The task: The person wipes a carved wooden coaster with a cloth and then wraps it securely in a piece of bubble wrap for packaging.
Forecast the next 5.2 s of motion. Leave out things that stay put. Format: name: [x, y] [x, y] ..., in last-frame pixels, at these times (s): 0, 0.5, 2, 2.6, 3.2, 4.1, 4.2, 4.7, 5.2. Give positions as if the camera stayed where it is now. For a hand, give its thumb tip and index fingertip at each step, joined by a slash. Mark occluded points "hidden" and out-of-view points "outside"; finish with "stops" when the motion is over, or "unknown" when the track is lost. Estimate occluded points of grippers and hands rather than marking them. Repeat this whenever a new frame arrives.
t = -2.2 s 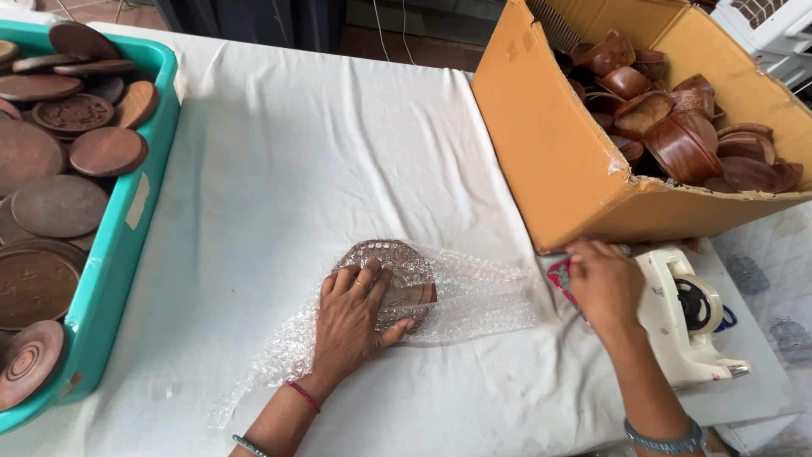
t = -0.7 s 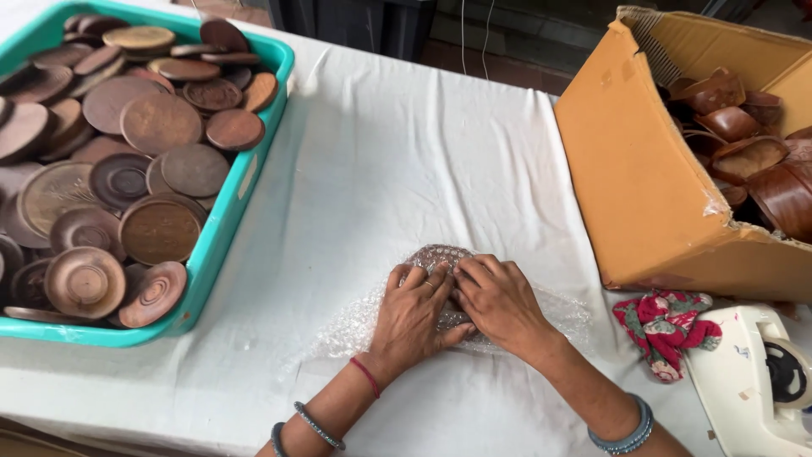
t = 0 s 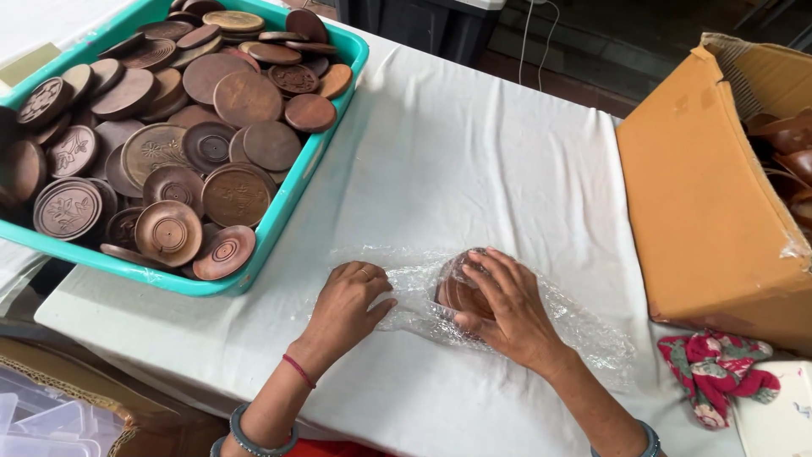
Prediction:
round carved wooden coaster: [483, 292] [486, 292] [495, 295] [498, 297] [510, 299] [505, 299] [502, 299] [496, 287] [500, 291]
bubble wrap sheet: [476, 306] [491, 308] [524, 314] [529, 314] [532, 312] [518, 305] [518, 305] [525, 296] [530, 296]
left hand: [392, 303]/[388, 284] [387, 307]/[377, 245] [461, 268]/[469, 268] [505, 271]/[490, 292] [502, 299]/[490, 243] [484, 291]/[480, 254] [483, 287]/[479, 254] [517, 334]/[488, 266] [514, 304]/[513, 265]
right hand: [457, 320]/[468, 268] [438, 317]/[451, 279] [448, 311]/[476, 237] [496, 298]/[510, 265] [529, 290]/[531, 281] [524, 279]/[537, 271] [536, 296]/[550, 290] [518, 317]/[522, 302] [572, 309]/[592, 296]

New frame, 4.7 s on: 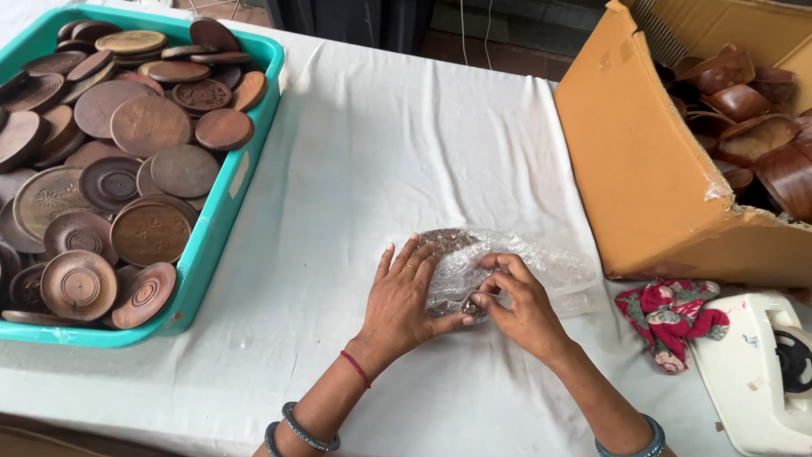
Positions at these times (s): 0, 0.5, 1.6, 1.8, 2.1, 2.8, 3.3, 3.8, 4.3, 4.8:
left hand: [473, 316]/[436, 253] [467, 286]/[461, 247] [468, 287]/[465, 254] [469, 288]/[465, 255] [468, 286]/[465, 254] [471, 288]/[477, 255] [469, 292]/[476, 255] [494, 303]/[475, 255] [490, 298]/[474, 257] [490, 301]/[480, 244]
right hand: [473, 297]/[475, 282] [523, 279]/[539, 263] [507, 294]/[506, 269] [505, 294]/[507, 280] [514, 284]/[517, 273] [530, 262]/[544, 256] [497, 249]/[510, 232] [538, 253]/[549, 223] [499, 261]/[495, 247] [487, 284]/[483, 273]

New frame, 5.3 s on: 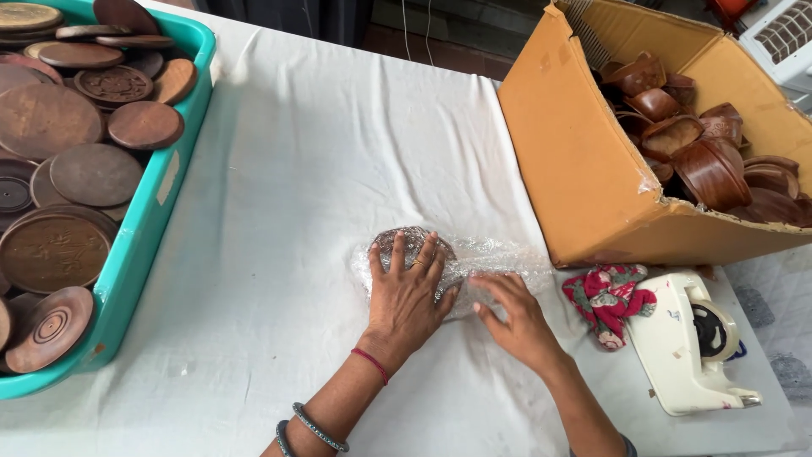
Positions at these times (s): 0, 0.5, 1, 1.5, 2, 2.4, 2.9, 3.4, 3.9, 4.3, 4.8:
bubble wrap sheet: [444, 273] [438, 274] [445, 271] [446, 271] [443, 267] [440, 265] [412, 269] [418, 276] [421, 276] [414, 274] [421, 273]
left hand: [454, 291]/[440, 249] [455, 291]/[448, 252] [457, 286]/[443, 257] [459, 283]/[449, 255] [457, 284]/[448, 255] [458, 282]/[447, 247] [432, 278]/[400, 210] [400, 270]/[401, 238] [398, 273]/[400, 242] [425, 281]/[379, 226] [414, 276]/[401, 245]
right hand: [476, 306]/[473, 287] [466, 277]/[462, 270] [521, 254]/[549, 233] [509, 265]/[500, 263] [465, 242]/[481, 231] [468, 254]/[478, 243] [424, 281]/[434, 233] [426, 305]/[427, 247] [442, 254]/[440, 218] [412, 236]/[412, 231] [440, 215]/[438, 184]

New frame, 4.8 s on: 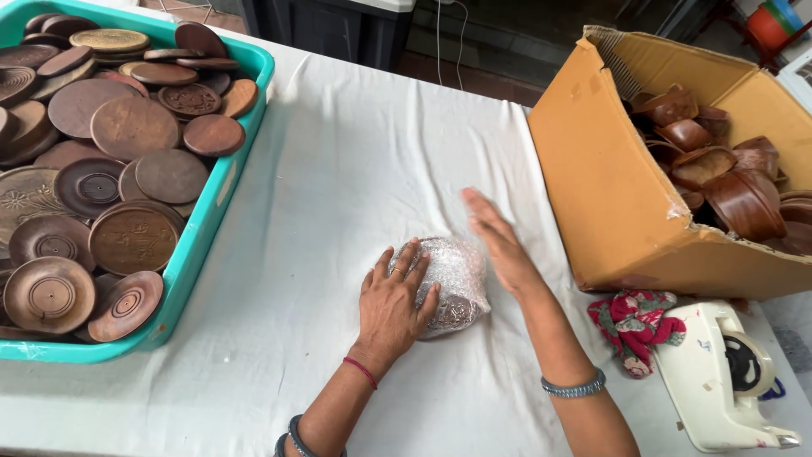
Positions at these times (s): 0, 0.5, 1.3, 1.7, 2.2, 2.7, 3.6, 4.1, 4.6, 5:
round carved wooden coaster: [439, 287] [434, 288] [432, 280] [433, 281] [432, 280] [433, 280] [428, 278] [421, 308] stops
bubble wrap sheet: [443, 284] [434, 287] [432, 280] [431, 281] [430, 280] [431, 281] [432, 279] [420, 312] [418, 310] [413, 311]
left hand: [435, 286]/[425, 256] [400, 264]/[402, 250] [403, 262]/[401, 253] [411, 273]/[420, 260] [409, 267]/[414, 229] [403, 267]/[420, 231] [428, 279]/[414, 254] [402, 301]/[392, 253] [395, 305]/[383, 248] [397, 306]/[394, 259]
right hand: [463, 229]/[463, 200] [444, 292]/[439, 255] [452, 276]/[441, 258] [435, 279]/[441, 252] [431, 278]/[434, 244] [428, 275]/[423, 249] [466, 249]/[459, 229] [457, 309]/[456, 289] [453, 293]/[458, 263] [430, 301]/[417, 271]

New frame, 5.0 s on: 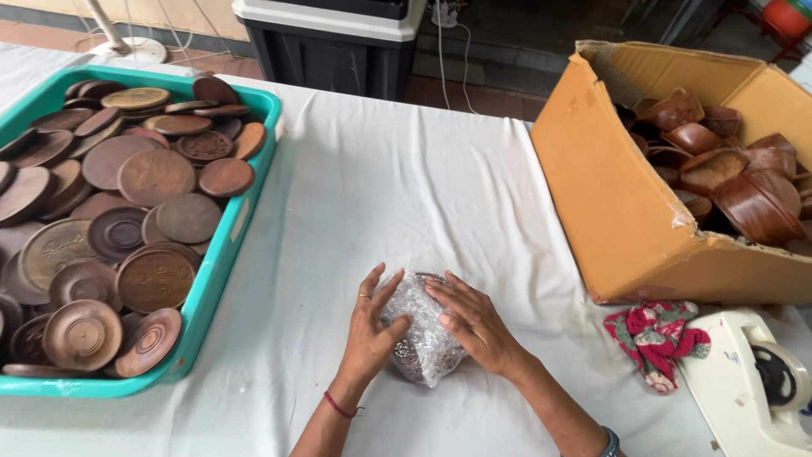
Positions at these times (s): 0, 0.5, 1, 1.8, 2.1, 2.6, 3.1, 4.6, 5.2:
round carved wooden coaster: [428, 325] [404, 322] [402, 321] [406, 324] [398, 324] [397, 322] [425, 328] [432, 314] [430, 316]
bubble wrap sheet: [426, 328] [406, 323] [404, 324] [405, 325] [399, 325] [398, 324] [426, 328] [436, 316] [432, 318]
strip of clear tape: hidden hidden hidden hidden [810, 440] outside hidden [429, 277] [456, 258]
left hand: [410, 324]/[405, 277] [390, 324]/[395, 298] [385, 323]/[389, 302] [389, 324]/[387, 299] [380, 326]/[382, 303] [379, 324]/[381, 299] [405, 323]/[403, 289] [414, 316]/[412, 290] [415, 317]/[390, 275]
right hand: [442, 317]/[429, 288] [483, 354]/[485, 316] outside outside/[808, 433] outside outside outside [428, 279]/[434, 269] [464, 255]/[469, 259]

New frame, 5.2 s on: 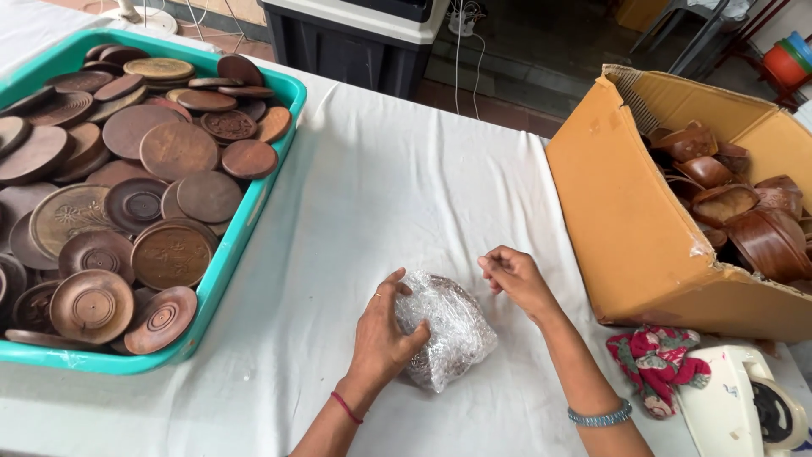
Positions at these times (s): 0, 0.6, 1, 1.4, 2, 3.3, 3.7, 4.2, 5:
round carved wooden coaster: [439, 328] [445, 333] [440, 332] [424, 335] [407, 329] [442, 337] [434, 331] stops
bubble wrap sheet: [441, 330] [446, 334] [441, 332] [425, 336] [407, 331] [443, 337] [434, 331] stops
strip of clear tape: hidden hidden hidden hidden outside hidden [458, 313] [413, 300] [410, 297]
left hand: [425, 327]/[401, 280] [430, 327]/[393, 274] [424, 321]/[390, 278] [405, 314]/[379, 280] [393, 321]/[364, 280] [422, 325]/[389, 280] [420, 326]/[387, 278] [421, 323]/[388, 277] [417, 326]/[410, 271]
right hand: [476, 268]/[479, 273] [452, 270]/[455, 244] [678, 373]/[670, 358] outside outside outside/[798, 450] [463, 320]/[463, 307] [412, 294]/[413, 287] [415, 295]/[419, 296]

